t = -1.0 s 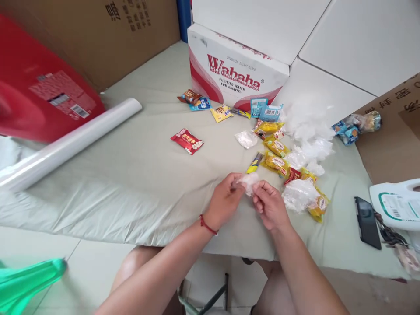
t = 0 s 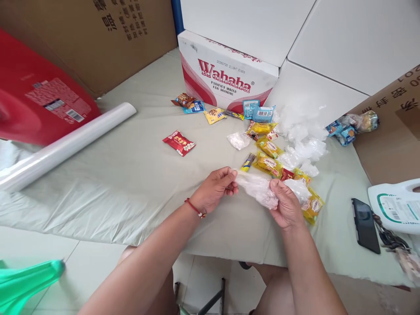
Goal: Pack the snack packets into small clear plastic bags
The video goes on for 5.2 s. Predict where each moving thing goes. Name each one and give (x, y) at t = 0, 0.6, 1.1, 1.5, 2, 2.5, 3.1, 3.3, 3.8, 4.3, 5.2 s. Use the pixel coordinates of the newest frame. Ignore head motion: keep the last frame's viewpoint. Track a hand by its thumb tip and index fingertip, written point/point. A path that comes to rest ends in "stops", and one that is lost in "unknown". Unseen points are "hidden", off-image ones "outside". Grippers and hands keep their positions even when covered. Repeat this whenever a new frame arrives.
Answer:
clear plastic wrap sheet: (257, 186) (251, 173) (254, 177) (252, 183) (254, 190) (249, 189) (246, 191) (239, 195) (244, 197) (240, 200) (241, 198)
left hand: (242, 170)/(233, 181) (234, 169)/(226, 177) (231, 170)/(224, 171) (246, 180)/(237, 180) (241, 179)/(231, 168) (230, 187)/(223, 173) (221, 179)/(210, 177) (199, 179)/(193, 175) (209, 192)/(216, 188) (235, 178)/(228, 170) (208, 177)/(216, 182)
right hand: (272, 181)/(271, 188) (271, 179)/(272, 177) (280, 180)/(281, 175) (259, 185)/(256, 186) (273, 178)/(273, 183) (285, 178)/(294, 169) (262, 202)/(256, 201) (262, 218)/(257, 221) (272, 192)/(270, 192) (252, 193)/(250, 193) (277, 194)/(273, 189)

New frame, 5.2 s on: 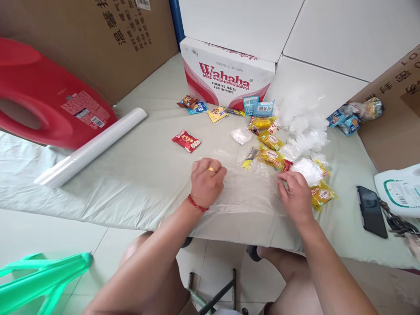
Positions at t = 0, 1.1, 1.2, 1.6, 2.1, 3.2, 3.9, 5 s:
clear plastic wrap sheet: (245, 187) (235, 185) (236, 184) (233, 189) (241, 189) (239, 195) (224, 194) (238, 193)
orange-brown snack packet with black stripe: hidden hidden hidden hidden hidden (258, 116) (228, 183) (230, 182)
yellow cake packet: (262, 123) (262, 123) (262, 123) (262, 123) (261, 122) (273, 171) stops
left hand: (215, 169)/(222, 174) (221, 168)/(217, 159) (220, 167)/(218, 158) (226, 171)/(225, 156) (228, 169)/(225, 156) (226, 170)/(225, 156) (219, 171)/(223, 156) (221, 168)/(223, 158)
right hand: (280, 182)/(276, 178) (262, 182)/(267, 169) (265, 183)/(268, 173) (240, 180)/(238, 167) (268, 133)/(266, 123) (253, 122)/(261, 114) (235, 189)/(231, 169) unknown

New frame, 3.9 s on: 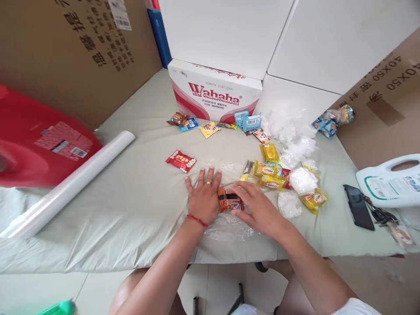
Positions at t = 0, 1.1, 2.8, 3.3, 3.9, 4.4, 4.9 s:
clear plastic wrap sheet: (227, 212) (241, 209) (242, 212) (241, 214) (241, 213) stops
light blue snack packet: (252, 123) (252, 123) (252, 123) (252, 123) (252, 123) (252, 121) (244, 144)
large crumpled clear plastic wad: (303, 180) hidden (289, 154) stops

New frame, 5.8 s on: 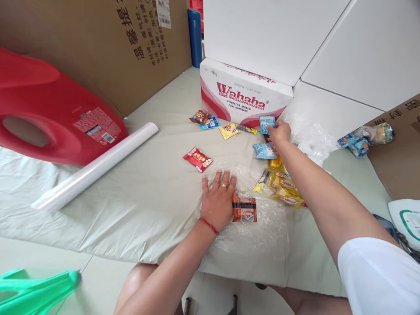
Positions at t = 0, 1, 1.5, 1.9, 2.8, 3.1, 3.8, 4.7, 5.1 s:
brown cookie packet: (268, 137) (248, 204) (237, 204) (236, 204) (236, 204) (236, 204) hidden hidden hidden
dark brown cookie packet: (200, 116) (200, 116) (200, 116) (200, 116) (232, 171) (249, 200) (239, 204) stops
right hand: (268, 126)/(270, 127) (248, 214)/(245, 196) (237, 214)/(235, 194) (234, 154)/(233, 154) unknown

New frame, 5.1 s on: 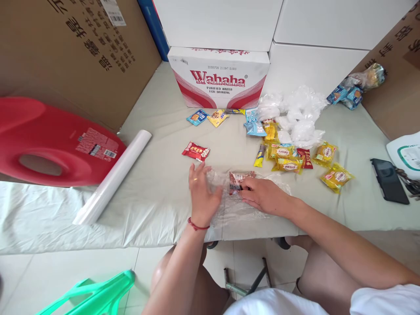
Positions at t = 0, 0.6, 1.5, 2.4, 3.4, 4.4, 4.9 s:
clear plastic wrap sheet: (244, 197) (243, 197) (249, 197) (238, 188) (232, 184) (252, 177) (254, 180)
dark brown cookie packet: (241, 182) (240, 179) (244, 177) (235, 180) (232, 184) (249, 180) (252, 179)
left hand: (217, 182)/(209, 165) (237, 190)/(244, 186) (244, 190)/(252, 184) (230, 195)/(237, 179) (217, 182)/(212, 190) (245, 178)/(238, 179) (250, 182)/(246, 176)
right hand: (244, 197)/(245, 201) (247, 190)/(248, 196) (265, 217)/(259, 203) (240, 177)/(239, 178) (237, 175)/(245, 178) (258, 165)/(254, 156) (254, 165)/(243, 159)

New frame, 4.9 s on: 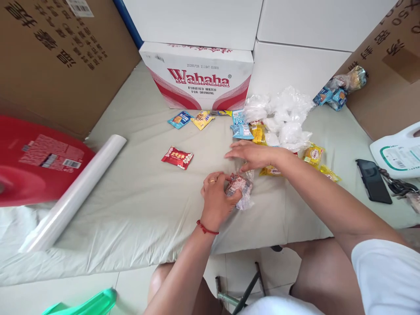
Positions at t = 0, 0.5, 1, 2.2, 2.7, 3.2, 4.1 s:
clear plastic wrap sheet: (240, 188) (237, 179) (230, 174) (341, 129) (330, 102) (329, 106) (329, 106)
dark brown cookie packet: (238, 186) (231, 182) (230, 174) (341, 129) (330, 102) (329, 106) (329, 106)
crumpled clear plastic wrap piece: hidden hidden hidden (306, 101) (306, 101) (290, 123) (253, 172)
left hand: (237, 190)/(233, 182) (234, 183)/(232, 181) (226, 177)/(227, 170) (245, 176)/(239, 174) (246, 178)/(243, 174) (250, 175)/(250, 177) (234, 168)/(231, 171)
right hand: (242, 170)/(230, 164) (243, 168)/(244, 172) (227, 190)/(232, 171) (341, 131)/(345, 131) (348, 90)/(336, 99) unknown

